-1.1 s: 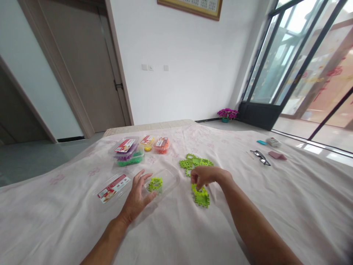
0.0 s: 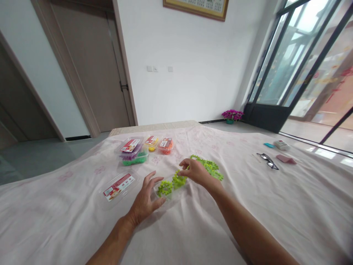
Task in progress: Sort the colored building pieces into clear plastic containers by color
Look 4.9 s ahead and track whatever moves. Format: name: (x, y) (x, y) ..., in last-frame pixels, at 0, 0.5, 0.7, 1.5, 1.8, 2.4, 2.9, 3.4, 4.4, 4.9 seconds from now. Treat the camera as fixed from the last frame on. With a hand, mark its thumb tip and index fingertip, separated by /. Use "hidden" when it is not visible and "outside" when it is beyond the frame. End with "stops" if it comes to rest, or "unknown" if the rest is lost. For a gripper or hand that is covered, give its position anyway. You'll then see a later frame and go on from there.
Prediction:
clear plastic container: (170, 187) (167, 183) (167, 183) (167, 182) (167, 183) (168, 184) (161, 179) (161, 179) (162, 180) (165, 181)
lime green gear piece: (179, 179) (171, 177) (171, 177) (171, 177) (171, 177) hidden hidden hidden hidden hidden
lime green square plate piece: (179, 182) (171, 178) (171, 178) (171, 178) (171, 178) hidden hidden hidden hidden hidden
bunch of lime green pieces: hidden (208, 174) (209, 174) (202, 174) (195, 170) (168, 176) (168, 176) (168, 176) (168, 176) hidden
bunch of lime green pieces: hidden hidden hidden hidden hidden hidden (187, 171) (186, 167) (190, 170) (187, 160)
left hand: (164, 197)/(162, 180) (161, 192)/(158, 177) (161, 192)/(158, 177) (161, 192)/(158, 178) (161, 192)/(158, 177) (163, 194)/(156, 171) (157, 186)/(152, 174) (156, 186)/(152, 175) (157, 187)/(153, 175) (160, 191)/(157, 177)
right hand: (179, 172)/(181, 167) (211, 175)/(208, 165) (211, 180)/(209, 167) (204, 176)/(202, 168) (201, 170)/(199, 165) (177, 169)/(175, 162) (187, 176)/(184, 170) (188, 170)/(184, 168) (190, 171)/(190, 163) (188, 158)/(189, 159)

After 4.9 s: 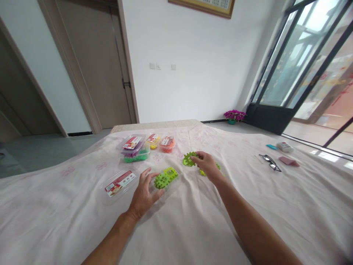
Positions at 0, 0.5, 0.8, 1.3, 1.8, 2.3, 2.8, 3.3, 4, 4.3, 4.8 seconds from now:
bunch of lime green pieces: (191, 158) (172, 173) (172, 173) (172, 173) (172, 173) hidden hidden hidden hidden hidden hidden
bunch of lime green gear pieces: hidden (203, 171) (206, 171) (207, 171) (218, 177) (202, 161) (165, 184) stops
left hand: (161, 188)/(158, 175) (164, 191)/(161, 177) (160, 185)/(156, 174) (159, 186)/(156, 174) (159, 185)/(156, 175) (162, 188)/(158, 175) (167, 192)/(159, 169) stops
right hand: (190, 157)/(191, 159) (198, 161)/(196, 155) (209, 168)/(209, 164) (208, 171)/(208, 165) (218, 180)/(219, 173) (199, 161)/(204, 162) (180, 169)/(179, 162) (216, 163)/(216, 157) unknown

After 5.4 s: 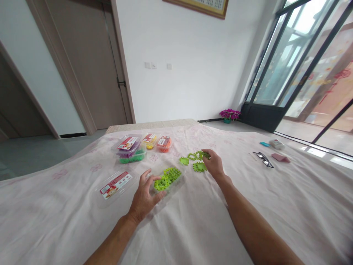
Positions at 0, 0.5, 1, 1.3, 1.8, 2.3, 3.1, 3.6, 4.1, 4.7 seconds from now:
bunch of lime green toothed pieces: (202, 155) (187, 156) (178, 169) (171, 173) (171, 174) (172, 173) (169, 173) stops
right hand: (205, 158)/(202, 152) (191, 159)/(187, 151) (187, 164)/(179, 161) (173, 176)/(171, 176) (177, 169)/(171, 169) (182, 169)/(174, 169) (178, 169)/(172, 170) (166, 186)/(161, 184) (174, 170)/(172, 174) (206, 173)/(199, 167)

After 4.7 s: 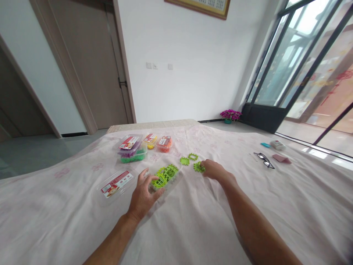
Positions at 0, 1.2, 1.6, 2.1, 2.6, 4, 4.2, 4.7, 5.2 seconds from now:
lime green round gear piece: (199, 167) (198, 167) (197, 165) (183, 163) (170, 172) (164, 175) stops
right hand: (206, 173)/(200, 168) (199, 172)/(199, 164) (200, 166)/(200, 166) (184, 163)/(182, 161) (179, 173)/(174, 170) (173, 174)/(169, 176) (171, 176)/(168, 175) (170, 175)/(169, 179) (175, 168)/(174, 174)

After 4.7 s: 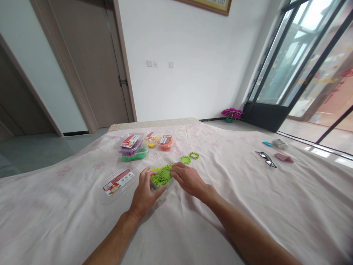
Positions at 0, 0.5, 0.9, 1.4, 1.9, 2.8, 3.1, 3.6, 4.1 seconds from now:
left hand: (163, 185)/(157, 174) (162, 185)/(157, 174) (162, 185)/(155, 179) (162, 185)/(156, 177) (162, 185)/(157, 176) (157, 181)/(155, 173) (143, 175)/(142, 169) (136, 179)/(135, 173) (137, 181)/(143, 173)
right hand: (172, 173)/(171, 178) (176, 167)/(175, 173) (193, 162)/(190, 163) (197, 176)/(192, 173) (190, 181)/(186, 176) (185, 174)/(180, 172) (185, 178)/(179, 180) (186, 164)/(187, 156) (198, 151)/(195, 148)

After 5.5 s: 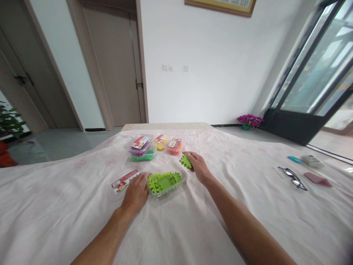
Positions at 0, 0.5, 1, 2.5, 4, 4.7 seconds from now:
clear lid with red and white label: (126, 181) (126, 181) (126, 181) (127, 181) (160, 177) (167, 176)
pair of small lime green square pieces: (186, 161) (178, 173) (176, 168) (174, 175) hidden hidden
left hand: (145, 183)/(153, 175) (146, 183)/(153, 175) (147, 182)/(153, 176) (136, 189)/(127, 172) (154, 170)/(155, 170) (161, 169)/(160, 171)
right hand: (187, 154)/(182, 155) (178, 166)/(175, 165) (177, 166)/(176, 160) (178, 166)/(174, 167) (178, 170)/(175, 160) (185, 178)/(178, 165)

